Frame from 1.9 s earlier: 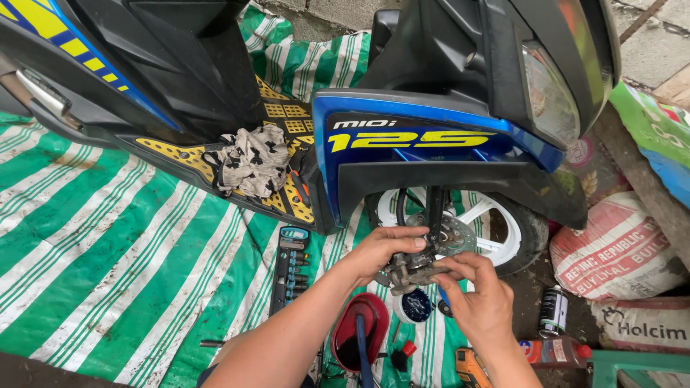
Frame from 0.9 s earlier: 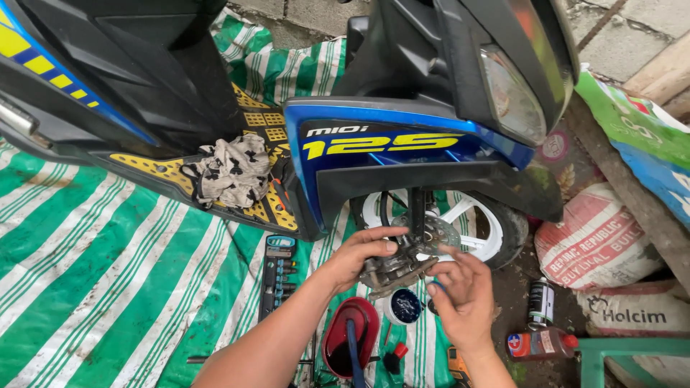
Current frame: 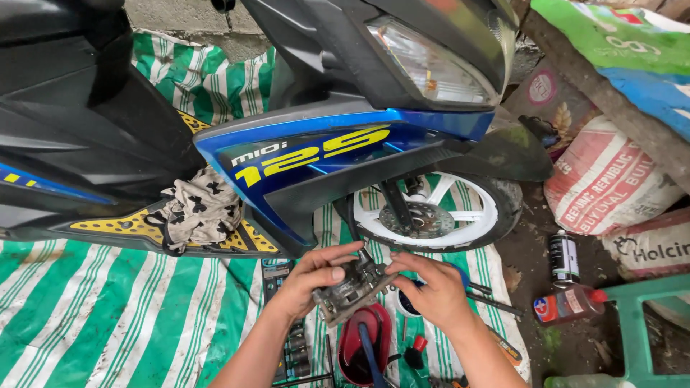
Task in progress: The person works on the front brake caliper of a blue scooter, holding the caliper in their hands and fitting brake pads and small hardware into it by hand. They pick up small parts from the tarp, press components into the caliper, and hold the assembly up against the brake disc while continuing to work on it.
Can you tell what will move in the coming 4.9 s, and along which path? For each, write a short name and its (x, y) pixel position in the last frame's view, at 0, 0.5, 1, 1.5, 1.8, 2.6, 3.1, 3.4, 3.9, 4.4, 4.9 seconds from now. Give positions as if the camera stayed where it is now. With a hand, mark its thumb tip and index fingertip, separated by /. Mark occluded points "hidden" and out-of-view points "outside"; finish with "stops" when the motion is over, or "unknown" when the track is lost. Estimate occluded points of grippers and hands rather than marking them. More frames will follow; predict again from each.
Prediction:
grey metal brake caliper: (351, 288) (358, 288) (359, 290) (360, 291) (359, 292) (353, 293) (373, 300) (380, 304) (376, 305) stops
left hand: (345, 273)/(362, 244) (352, 276)/(365, 247) (356, 279)/(370, 252) (355, 284)/(367, 254) (358, 284)/(370, 255) (353, 283)/(364, 255) (373, 315)/(380, 263) (386, 312)/(379, 285) (370, 299)/(376, 287) stops
right hand: (392, 278)/(393, 254) (392, 280)/(402, 263) (386, 291)/(398, 272) (387, 287)/(403, 271) (388, 285)/(403, 270) (380, 285)/(387, 274) (404, 296)/(410, 278) (393, 307)/(407, 278) (383, 312)/(399, 287) stops

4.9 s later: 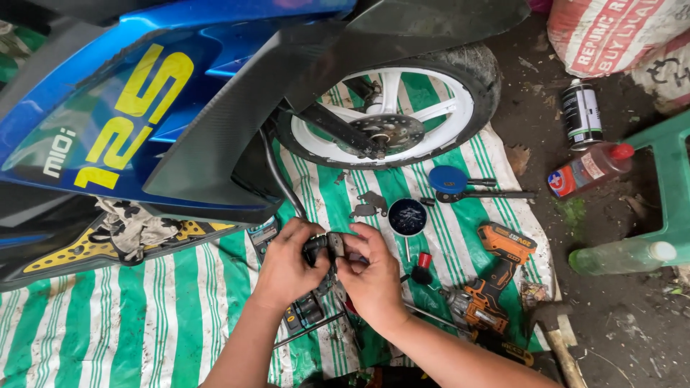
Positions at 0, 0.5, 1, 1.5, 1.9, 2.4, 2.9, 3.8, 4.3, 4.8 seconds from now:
grey metal brake caliper: (328, 252) (325, 257) (327, 258) (326, 256) (324, 253) (328, 253) (331, 253) (316, 249) (325, 238) (324, 243)
left hand: (320, 252)/(324, 234) (318, 250)/(317, 239) (320, 252)/(320, 235) (323, 250)/(323, 235) (316, 254)/(316, 239) (321, 254)/(318, 237) (320, 259)/(321, 228) (312, 255)/(297, 211) (313, 247)/(304, 200) (312, 256)/(305, 201)
right hand: (338, 262)/(349, 229) (334, 265)/(348, 230) (339, 261)/(351, 228) (337, 264)/(350, 229) (334, 264)/(347, 228) (336, 260)/(348, 228) (345, 255)/(358, 215) (329, 278)/(336, 202) (338, 297)/(348, 194) (342, 299)/(349, 194)

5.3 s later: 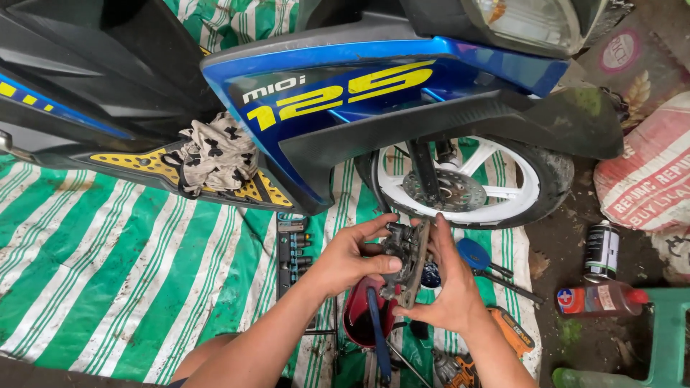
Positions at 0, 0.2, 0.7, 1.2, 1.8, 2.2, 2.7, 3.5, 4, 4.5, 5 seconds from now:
grey metal brake caliper: (405, 259) (405, 261) (403, 260) (403, 263) (392, 248) (386, 242) (392, 235) (402, 238) (390, 238) (385, 238) (387, 228)
larger dark brake pad: (404, 243) (404, 243) (404, 243) (404, 243) (404, 243) (404, 243) (404, 243) (404, 243) (404, 243) (410, 239) (416, 235)
left hand: (398, 264)/(396, 214) (399, 269)/(399, 217) (396, 263)/(395, 216) (394, 266)/(396, 218) (394, 247)/(388, 205) (394, 255)/(392, 199) (386, 230)/(395, 187) (394, 232)/(408, 195) (381, 232)/(392, 193) (375, 232)/(387, 201) (374, 227)/(380, 197)
right hand: (393, 309)/(441, 215) (386, 318)/(432, 216) (389, 309)/(442, 213) (389, 313)/(440, 217) (379, 309)/(434, 202) (390, 286)/(439, 192) (434, 240)/(437, 196) (524, 287)/(521, 255) (452, 294)/(445, 274) (393, 244)/(389, 232) (402, 239)/(390, 229)

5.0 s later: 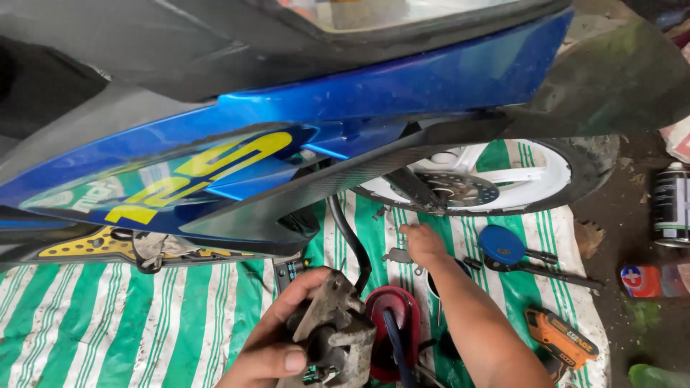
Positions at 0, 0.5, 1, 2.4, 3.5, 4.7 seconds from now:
grey metal brake caliper: (332, 336) (343, 323) (356, 334) (351, 346) (354, 345) (338, 333)
larger dark brake pad: (425, 271) (428, 260) outside outside outside outside
left hand: (301, 357)/(328, 272) (316, 331)/(339, 252) (348, 355)/(365, 264) (351, 356)/(364, 282) (358, 350)/(371, 283) (329, 333)/(353, 266)
right hand: (414, 240)/(399, 230) (436, 243)/(435, 210) (495, 363)/(506, 292) (383, 287)/(402, 265) (379, 290)/(406, 263) (452, 302)/(462, 261)

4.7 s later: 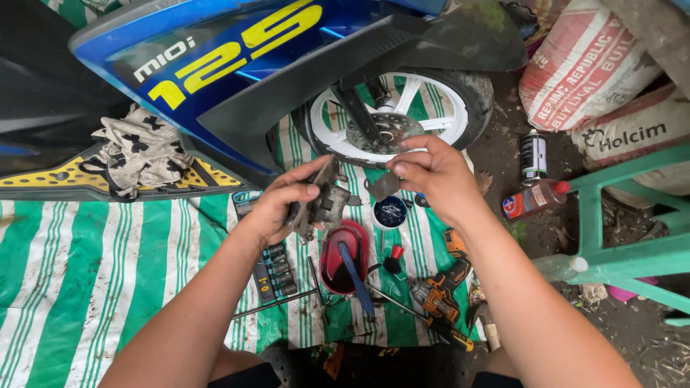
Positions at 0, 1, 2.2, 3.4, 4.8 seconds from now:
larger dark brake pad: (385, 185) (349, 177) (353, 175) (362, 178) (426, 245)
left hand: (318, 192)/(329, 159) (335, 201)/(340, 168) (325, 193)/(333, 164) (315, 201)/(335, 166) (290, 185)/(300, 166)
right hand: (396, 168)/(402, 146) (354, 156)/(369, 142) (375, 145)/(381, 134) (374, 140)/(377, 118) (354, 207)/(344, 194)

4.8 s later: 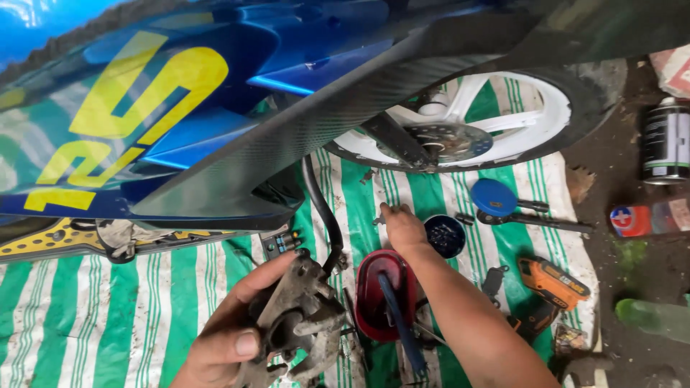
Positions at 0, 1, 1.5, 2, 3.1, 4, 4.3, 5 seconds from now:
grey metal brake caliper: (299, 323) (297, 307) (305, 295) (303, 326) (339, 259) (338, 293) (336, 292) (316, 289)
small metal spring clip: (368, 176) (368, 176) (368, 176) hidden (368, 175) (434, 236) (406, 268) (380, 270)
left hand: (254, 338)/(292, 255) (266, 313)/(303, 226) (273, 291)/(304, 208) (281, 340)/(309, 248) (320, 262)/(325, 227) (339, 317)/(334, 224) (339, 308)/(342, 222) (295, 300)/(325, 220)
right hand: (395, 223)/(383, 206) (483, 333)/(451, 291) unknown

